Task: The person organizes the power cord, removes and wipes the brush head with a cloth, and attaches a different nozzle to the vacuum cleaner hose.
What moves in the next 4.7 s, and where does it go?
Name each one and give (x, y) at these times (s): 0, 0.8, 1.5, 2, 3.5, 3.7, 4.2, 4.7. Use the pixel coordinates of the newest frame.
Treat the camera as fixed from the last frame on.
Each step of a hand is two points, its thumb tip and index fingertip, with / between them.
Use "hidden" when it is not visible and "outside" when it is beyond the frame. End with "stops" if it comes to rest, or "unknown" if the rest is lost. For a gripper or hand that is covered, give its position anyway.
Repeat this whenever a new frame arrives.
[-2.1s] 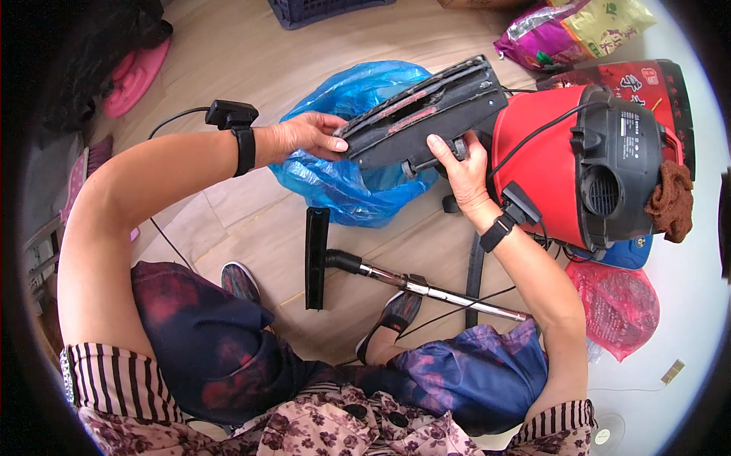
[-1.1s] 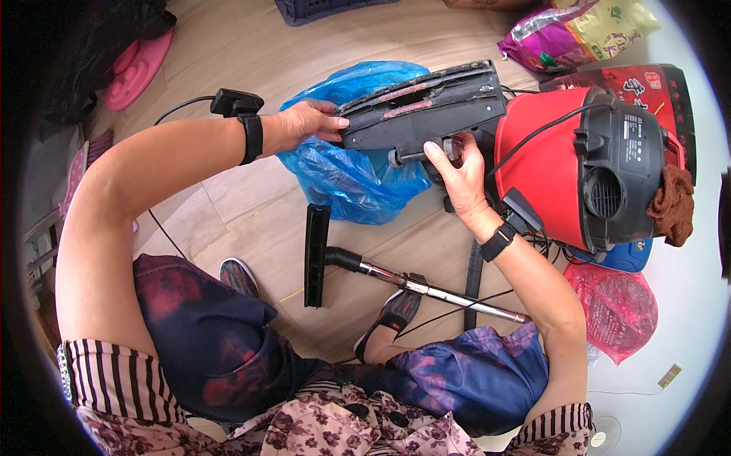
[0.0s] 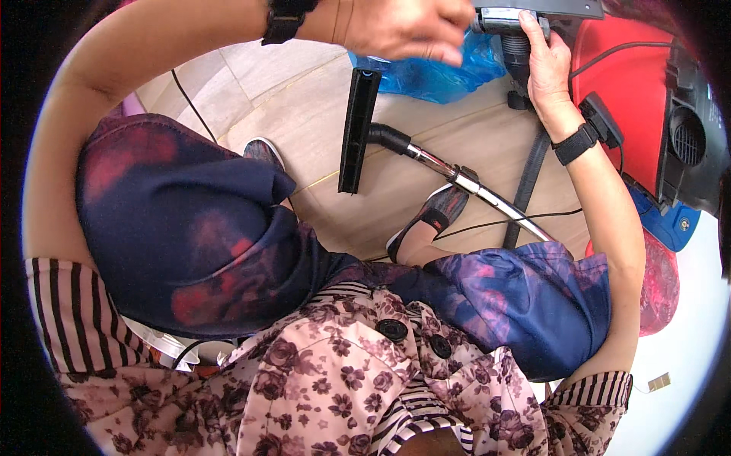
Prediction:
wide dark grey floor brush head: (528, 11) (486, 13) (475, 22) (487, 35) stops
narrow black vacuum nozzle: (359, 131) (359, 130) (358, 115) (354, 109) (312, 134) (314, 141) (334, 162) (332, 137)
chrome vacuum wand with hose: (474, 187) (471, 184) (476, 176) (481, 172) (422, 156) (424, 162) (462, 175) (390, 163)
left hand: (455, 60)/(447, 43) (338, 131)/(368, 149) (352, 104)/(370, 104) (338, 110)/(360, 100) (355, 127)/(362, 119) (362, 136)/(368, 127) (378, 146)/(389, 126) (357, 164)/(359, 156)
right hand: (525, 18)/(525, 15) (495, 25)/(497, 26) (484, 23)/(477, 37) (496, 81)/(505, 69) (439, 170)/(446, 156) (436, 179)/(448, 164) (407, 160)/(422, 166) (399, 172)/(408, 160)

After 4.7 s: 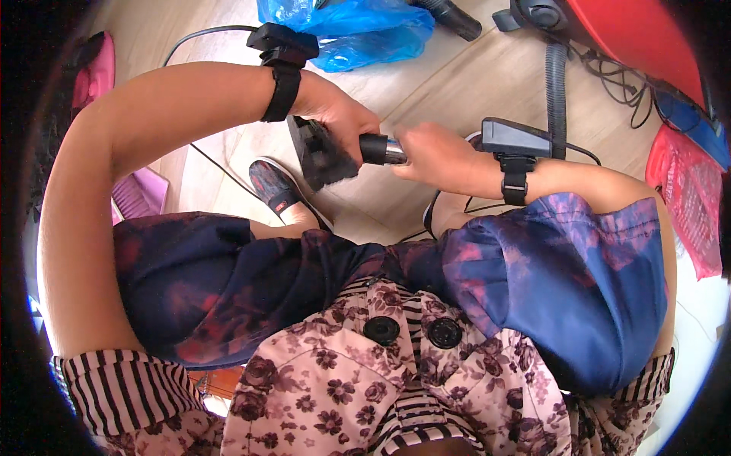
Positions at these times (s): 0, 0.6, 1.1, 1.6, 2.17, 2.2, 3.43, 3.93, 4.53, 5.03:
narrow black vacuum nozzle: (322, 150) (342, 76) (344, 57) (355, 73) outside outside outside outside outside outside
chrome vacuum wand with hose: (397, 150) (500, 132) (519, 112) (549, 111) (567, 76) (565, 74) (621, 78) (602, 70) (592, 57) (582, 73)
blue plastic bag: (348, 32) (348, 32) (348, 32) (348, 32) (348, 32) (348, 32) outside outside hidden hidden
left hand: (353, 169)/(356, 160) (295, 96)/(343, 88) (376, 20)/(354, 60) (329, 1)/outside outside outside (332, 47)/(366, 15) (314, 3)/outside outside outside
right hand: (402, 162)/(409, 146) (430, 140)/(458, 134) (441, 107)/(466, 104) (479, 111)/(500, 113) (501, 51)/(524, 56) (499, 47)/(522, 53) (567, 48)/(572, 46) (547, 43)/(545, 40) (536, 35)/(551, 38) (515, 47)/(532, 52)

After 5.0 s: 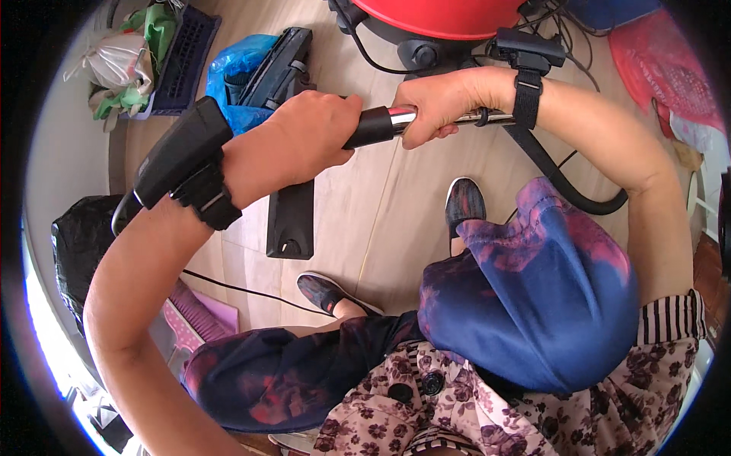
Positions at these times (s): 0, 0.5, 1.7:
narrow black vacuum nozzle: (292, 182) (311, 122) (277, 127)
left hand: (343, 149)/(343, 114) (310, 76)/(352, 105) (352, 204)/(383, 177)
right hand: (415, 144)/(430, 135) (423, 158)/(439, 147) (412, 144)/(430, 127)

